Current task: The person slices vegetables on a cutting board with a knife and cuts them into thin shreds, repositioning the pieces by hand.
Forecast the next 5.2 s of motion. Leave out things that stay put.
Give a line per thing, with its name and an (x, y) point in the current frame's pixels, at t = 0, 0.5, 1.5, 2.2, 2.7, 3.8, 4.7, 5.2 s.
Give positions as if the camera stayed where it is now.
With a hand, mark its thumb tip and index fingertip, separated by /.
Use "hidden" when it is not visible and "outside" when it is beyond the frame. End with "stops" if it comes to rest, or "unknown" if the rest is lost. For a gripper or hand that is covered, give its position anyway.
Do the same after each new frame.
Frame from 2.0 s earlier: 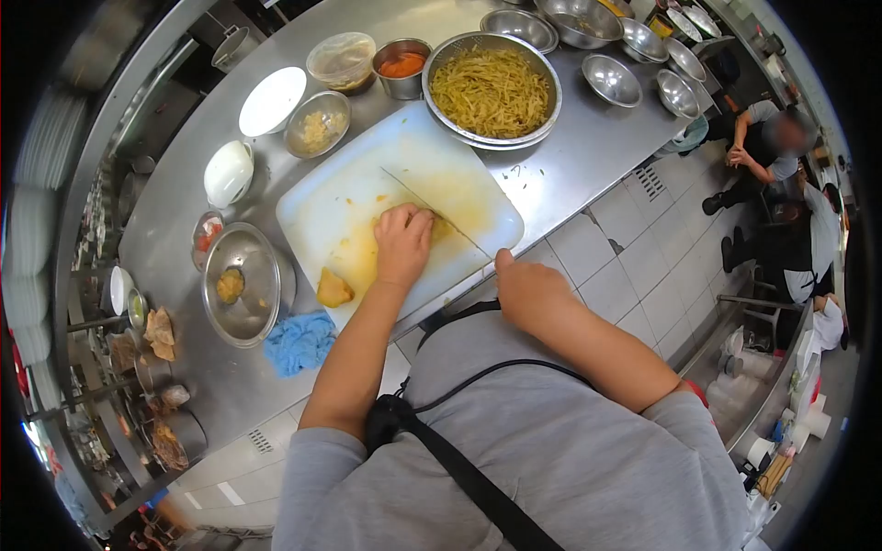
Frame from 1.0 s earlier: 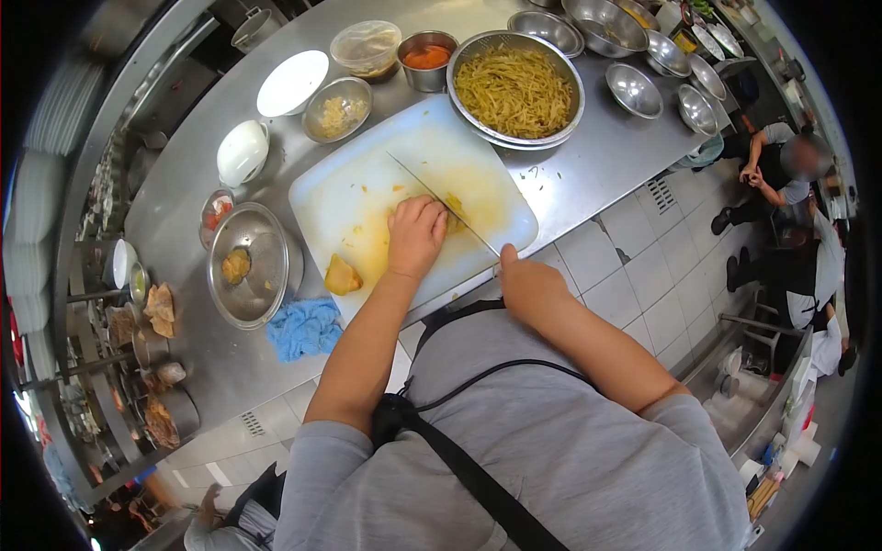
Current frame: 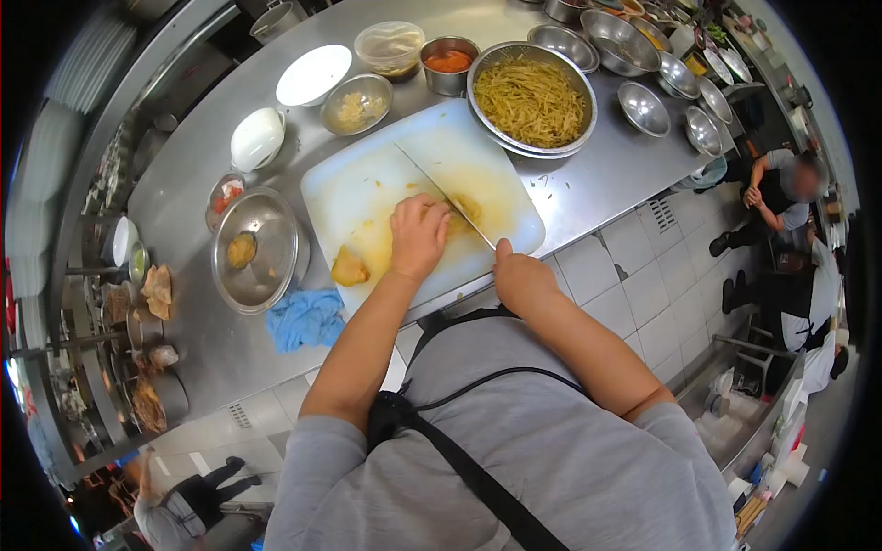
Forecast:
chef's knife with yellow handle: (462, 214) (464, 218) (460, 217) (465, 225) (460, 221) (453, 216) (460, 230) (461, 236)
right hand: (498, 264)/(507, 258) (511, 269)/(513, 259) (508, 270)/(510, 262) (504, 273)/(509, 264) (502, 276)/(505, 266) (499, 269)/(501, 262) (502, 284)/(503, 275) (503, 288)/(506, 280)

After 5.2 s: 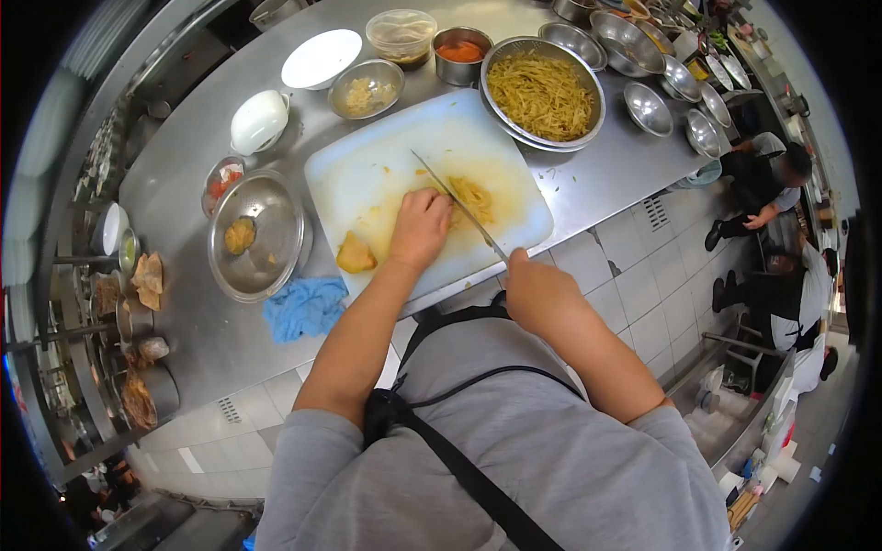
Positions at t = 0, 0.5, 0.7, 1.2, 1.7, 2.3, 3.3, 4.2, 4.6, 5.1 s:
chef's knife with yellow handle: (475, 223) (460, 209) (473, 222) (459, 212) (472, 227) (449, 202) (452, 216) (462, 231) (452, 220) (438, 219)
left hand: (448, 207)/(448, 196) (448, 205)/(447, 198) (446, 204)/(445, 196) (445, 205)/(442, 198) (441, 210)/(441, 200) (439, 209)/(439, 202) (437, 209)/(434, 203) (437, 218)/(438, 209) (438, 218)/(437, 211) (432, 220)/(430, 215)
right hand: (517, 276)/(520, 269) (495, 260)/(507, 251) (516, 273)/(518, 265) (501, 265)/(505, 260) (507, 274)/(520, 263) (485, 255)/(498, 242) (496, 272)/(499, 260) (506, 287)/(509, 275) (494, 278)/(498, 264) (478, 267)/(489, 252)

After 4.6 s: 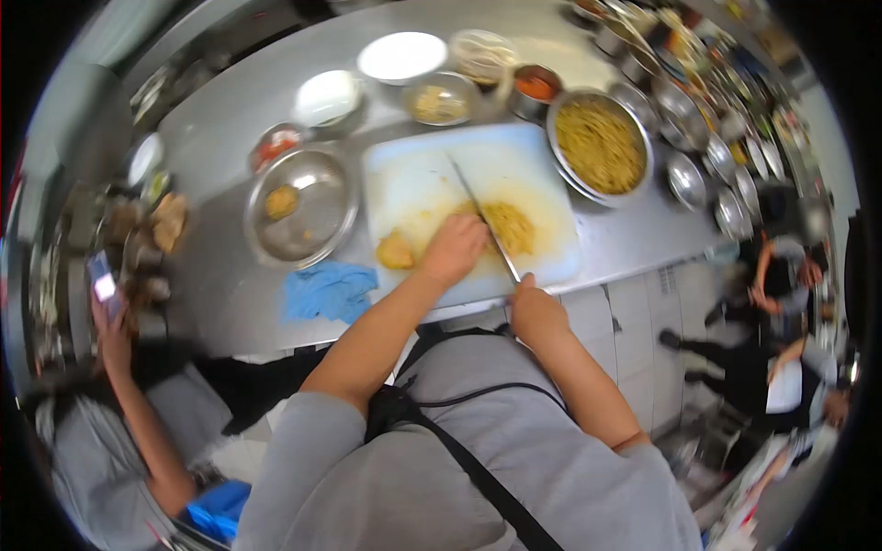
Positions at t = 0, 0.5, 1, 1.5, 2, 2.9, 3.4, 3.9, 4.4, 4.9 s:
left hand: (485, 235)/(485, 229) (479, 236)/(478, 231) (477, 234)/(473, 231) (477, 234)/(475, 229) (474, 235)/(474, 228) (477, 232)/(477, 226) (472, 230)/(472, 225) (447, 217)/(448, 211) (465, 238)/(468, 232) (466, 237)/(469, 233)
right hand: (523, 303)/(528, 291) (514, 289)/(526, 278) (521, 307)/(534, 295) (508, 290)/(519, 279) (527, 303)/(539, 290) (519, 294)/(524, 290) (512, 292)/(519, 283) (521, 301)/(530, 295) (538, 309)/(540, 301) (526, 299)/(527, 290)

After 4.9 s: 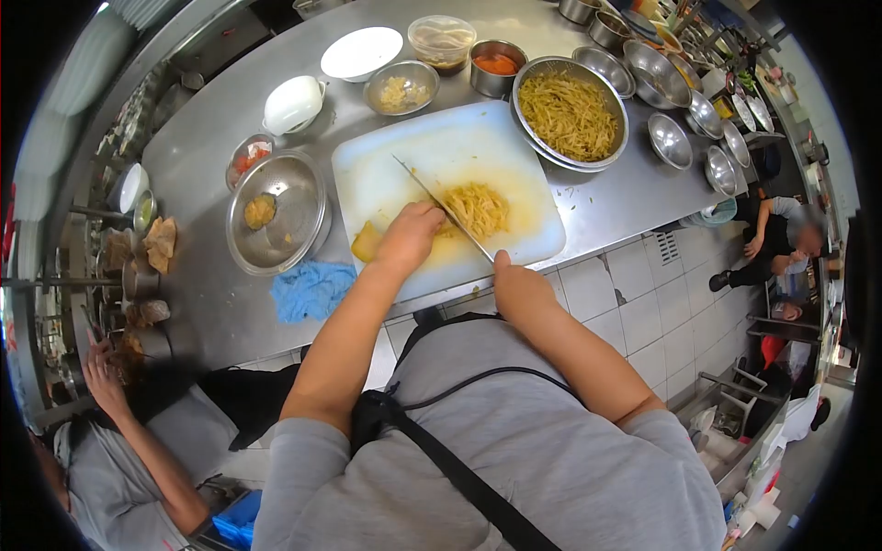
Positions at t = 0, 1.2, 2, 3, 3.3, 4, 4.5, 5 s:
chef's knife with yellow handle: (460, 226) (460, 226) (459, 235) (457, 236) (458, 237) (448, 227) (451, 234) (440, 223)
right hand: (505, 279)/(507, 270) (504, 273)/(504, 265) (502, 287)/(503, 274) (497, 286)/(499, 278) (498, 290)/(502, 277) (493, 274)/(493, 264) (493, 286)/(496, 275) (473, 272)/(485, 262)

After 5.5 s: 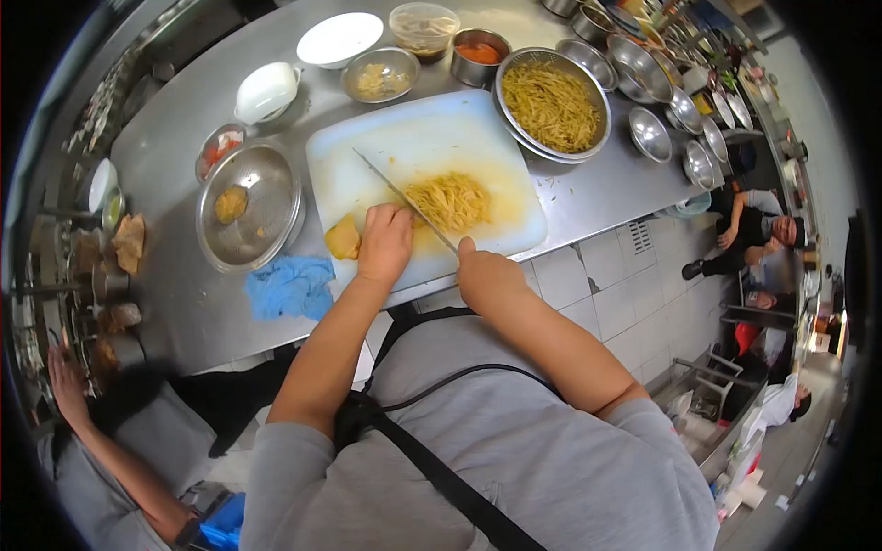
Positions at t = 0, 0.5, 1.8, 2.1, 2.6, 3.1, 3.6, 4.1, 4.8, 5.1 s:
chef's knife with yellow handle: (425, 219) (426, 226) (426, 229) (422, 227) (422, 227) (481, 201) (513, 212) (577, 255) (502, 235) (485, 233)
bunch of sliced yellow vegetable: (445, 202) (446, 204) (445, 203) (445, 204) (446, 204) (463, 193) (463, 193) (463, 193) (475, 197) (467, 203)
left hand: (410, 221)/(411, 213) (411, 218)/(411, 213) (407, 221)/(407, 215) (406, 222)/(406, 216) (405, 223)/(404, 216) (457, 215)/(455, 198) (532, 253)/(524, 209) (433, 181)/(406, 149) (498, 199)/(477, 154) (484, 188)/(483, 162)
right hand: (468, 269)/(474, 258) (470, 280)/(472, 271) (472, 281)/(473, 272) (467, 281)/(470, 270) (467, 277)/(469, 266) (517, 253)/(527, 240) (554, 256)/(566, 239) (602, 316)/(613, 294) (524, 294)/(522, 275) (497, 282)/(503, 264)

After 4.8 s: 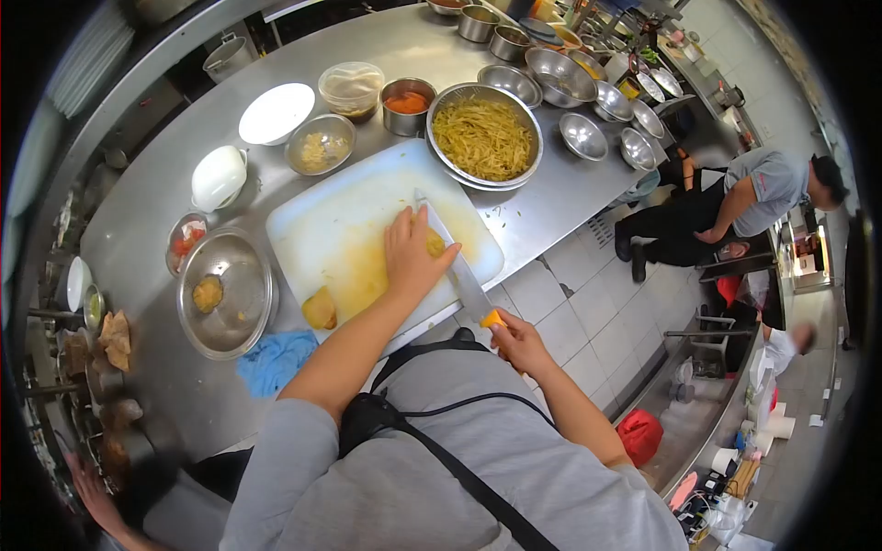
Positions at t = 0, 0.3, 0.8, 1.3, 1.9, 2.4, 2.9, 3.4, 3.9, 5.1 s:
chef's knife with yellow handle: (462, 273) (446, 275) (418, 279) (500, 280) (500, 282) (519, 240) (542, 194) (552, 188) (605, 295) (600, 329)
bunch of sliced yellow vegetable: (430, 244) (424, 250) (375, 232) (341, 239) (472, 113) (481, 124) stops
left hand: (451, 242)/(422, 205) (435, 234)/(430, 210) (369, 214)/(370, 205) (337, 229)/(352, 216) (500, 87)/(491, 88) (484, 79)/(476, 80) (541, 237)/(559, 193) (555, 241)/(566, 209) (520, 233)/(526, 206) (511, 199)/(507, 198)
right hand: (495, 322)/(489, 304) (468, 317)/(469, 298) (448, 331)/(450, 298) (529, 333)/(526, 303) (537, 333)/(533, 306) (550, 297)/(551, 278) (570, 245)/(554, 238) (575, 260)/(574, 234) (593, 355)/(609, 337) (586, 377)/(603, 361)

